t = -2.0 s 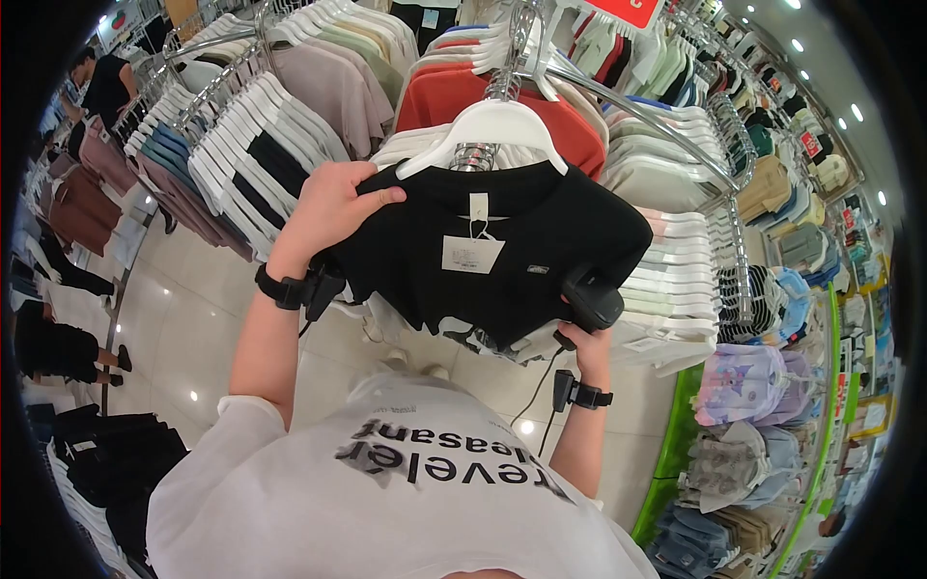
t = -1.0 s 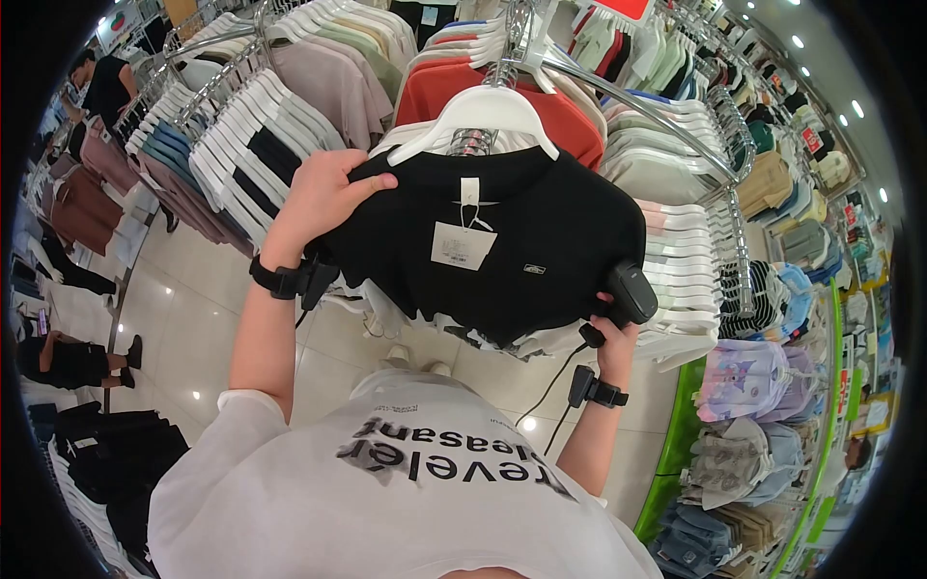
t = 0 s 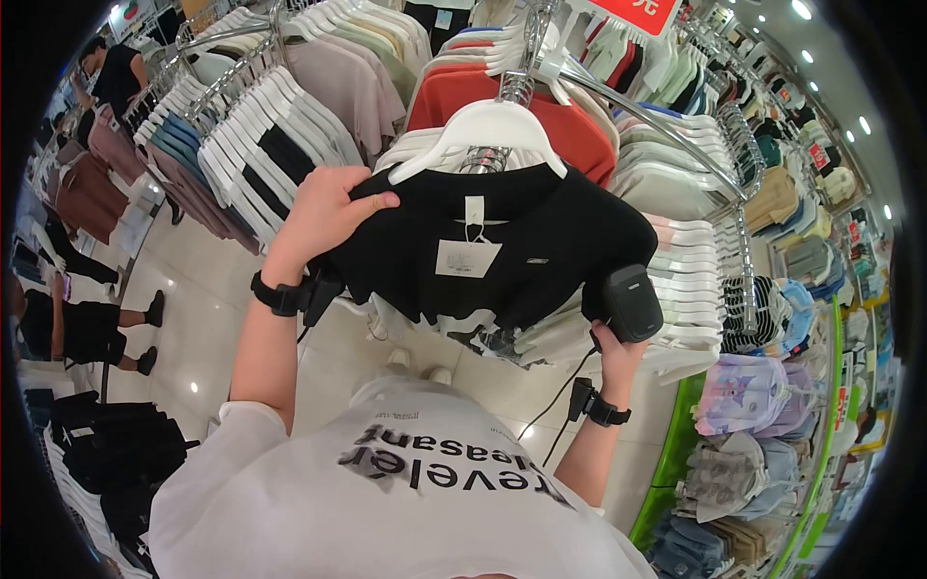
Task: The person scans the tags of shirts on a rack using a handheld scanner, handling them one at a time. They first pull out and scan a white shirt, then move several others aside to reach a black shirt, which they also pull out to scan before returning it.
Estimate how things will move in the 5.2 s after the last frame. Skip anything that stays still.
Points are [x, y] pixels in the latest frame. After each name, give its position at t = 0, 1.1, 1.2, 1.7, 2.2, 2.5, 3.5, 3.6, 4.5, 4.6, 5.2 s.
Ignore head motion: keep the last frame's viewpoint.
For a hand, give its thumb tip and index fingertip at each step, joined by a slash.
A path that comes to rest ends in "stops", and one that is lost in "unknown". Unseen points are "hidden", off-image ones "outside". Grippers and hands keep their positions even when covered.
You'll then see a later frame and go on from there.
black T-shirt on white hanger: [482, 253] [481, 270] [483, 269] [485, 263] [484, 256] [483, 252] [482, 246] [484, 246] [485, 248] [485, 246] [469, 274]
black handheld barcode scanner: [630, 304] [614, 305] [613, 306] [611, 312] [620, 315] [625, 317] [563, 320] [563, 319] [512, 323] [512, 322] [578, 335]
left hand: [395, 202]/[360, 195] [389, 199]/[365, 193] [391, 198]/[366, 192] [393, 201]/[375, 191] [399, 193]/[371, 186] [399, 191]/[371, 183] [398, 185]/[372, 180] [405, 185]/[376, 181] [411, 186]/[373, 181] [411, 185]/[372, 180] [397, 233]/[367, 220]
right hand: [600, 324]/[647, 284] [578, 333]/[593, 300] [577, 334]/[593, 302] [580, 340]/[598, 308] [589, 339]/[604, 308] [592, 342]/[606, 315] [534, 345]/[535, 341] [533, 344]/[535, 339] [488, 335]/[494, 327] [489, 336]/[494, 328] [542, 346]/[553, 335]

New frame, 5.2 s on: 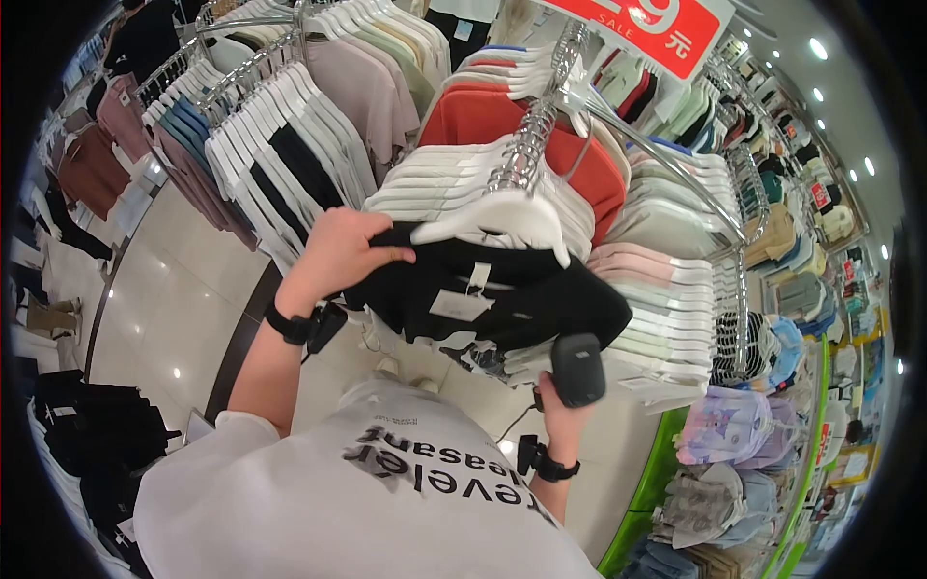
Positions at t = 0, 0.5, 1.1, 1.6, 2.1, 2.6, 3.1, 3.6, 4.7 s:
black T-shirt on white hanger: [475, 301] [458, 342] [436, 323] [438, 310] [440, 296] [403, 318] stops
black handheld barcode scanner: [577, 369] [594, 369] [557, 345] [556, 349] [554, 340] [495, 305] [484, 307] [482, 315] [608, 357]
left hand: [411, 257]/[381, 241] [406, 313]/[373, 295] [387, 294]/[354, 284] [380, 277]/[360, 262] [396, 271]/[385, 234] [488, 272]/[480, 198] [493, 247]/[504, 223] [483, 255]/[505, 228] [494, 241]/[497, 198]
right hand: [541, 377]/[552, 367] [559, 367]/[574, 359] [524, 351]/[538, 337] [522, 355]/[536, 343] [525, 345]/[535, 335] [479, 310]/[506, 267] [473, 310]/[480, 285] [470, 320]/[478, 294] [587, 364]/[608, 322]

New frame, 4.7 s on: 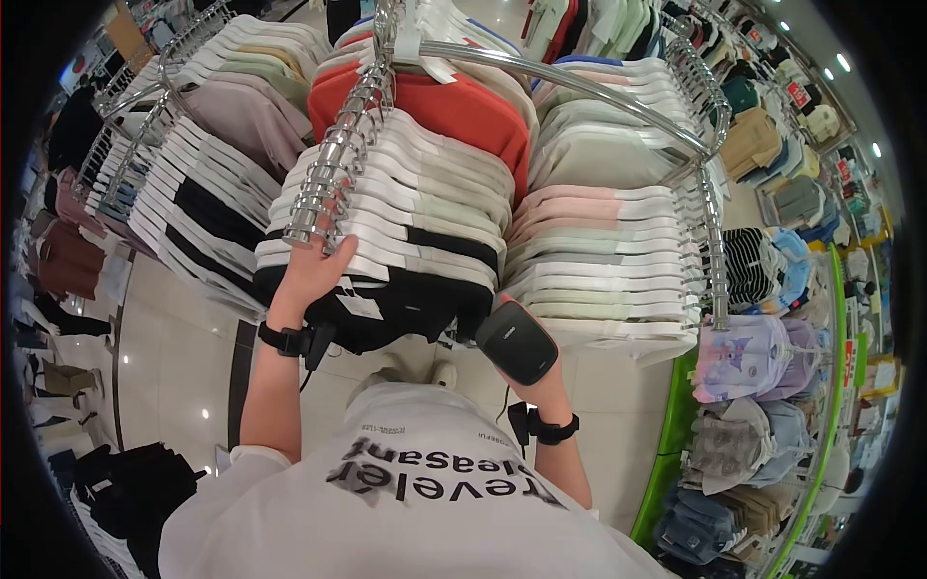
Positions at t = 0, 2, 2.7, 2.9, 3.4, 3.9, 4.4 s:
black handheld barcode scanner: [516, 343] hidden [534, 305] [541, 306] [535, 311] [533, 326] [531, 330]

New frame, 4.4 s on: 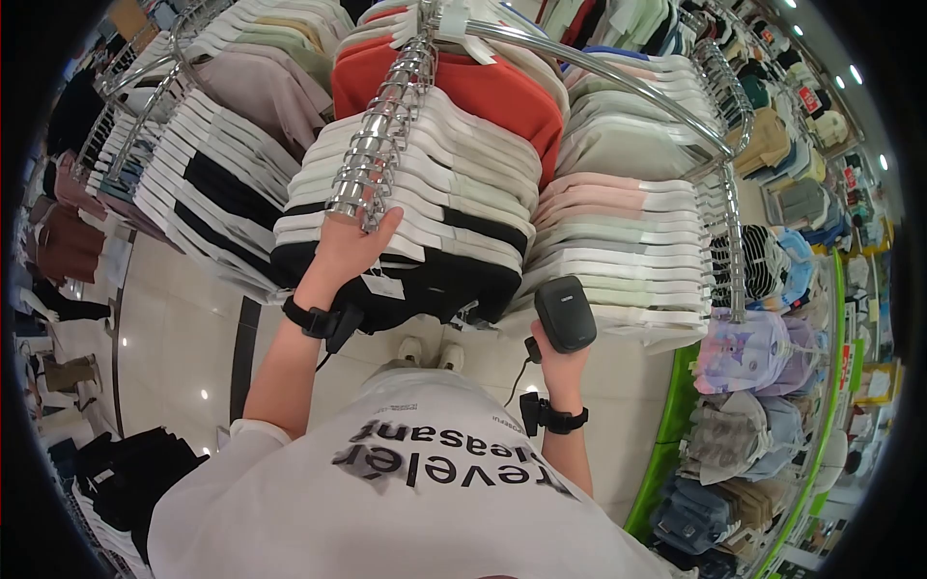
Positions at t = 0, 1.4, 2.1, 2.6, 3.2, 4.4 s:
black T-shirt on white hanger: [406, 289] [406, 289] [406, 289] [399, 290] [374, 294] [384, 302]
black handheld barcode scanner: [565, 314] [556, 315] [620, 320] [512, 302] [491, 323] [484, 321]
left hand: [398, 212]/[383, 168] [394, 220]/[385, 175] [393, 219]/[381, 178] [380, 237]/[353, 193] [301, 276]/[279, 253] [318, 311]/[307, 294]
right hand: [532, 325]/[547, 313] [528, 327]/[539, 315] [590, 321]/[606, 310] [489, 316]/[516, 281] [468, 335]/[490, 289] [472, 335]/[479, 315]

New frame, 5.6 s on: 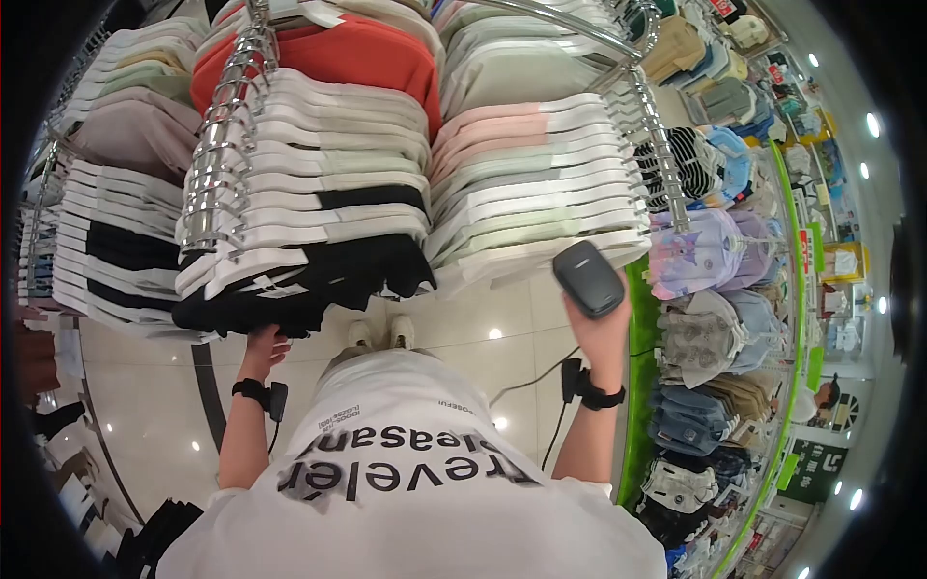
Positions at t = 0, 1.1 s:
black handheld barcode scanner: [588, 278] [628, 234]
left hand: [273, 325]/[275, 328] [479, 293]/[465, 264]
right hand: [564, 298]/[596, 269] [607, 253]/[640, 209]

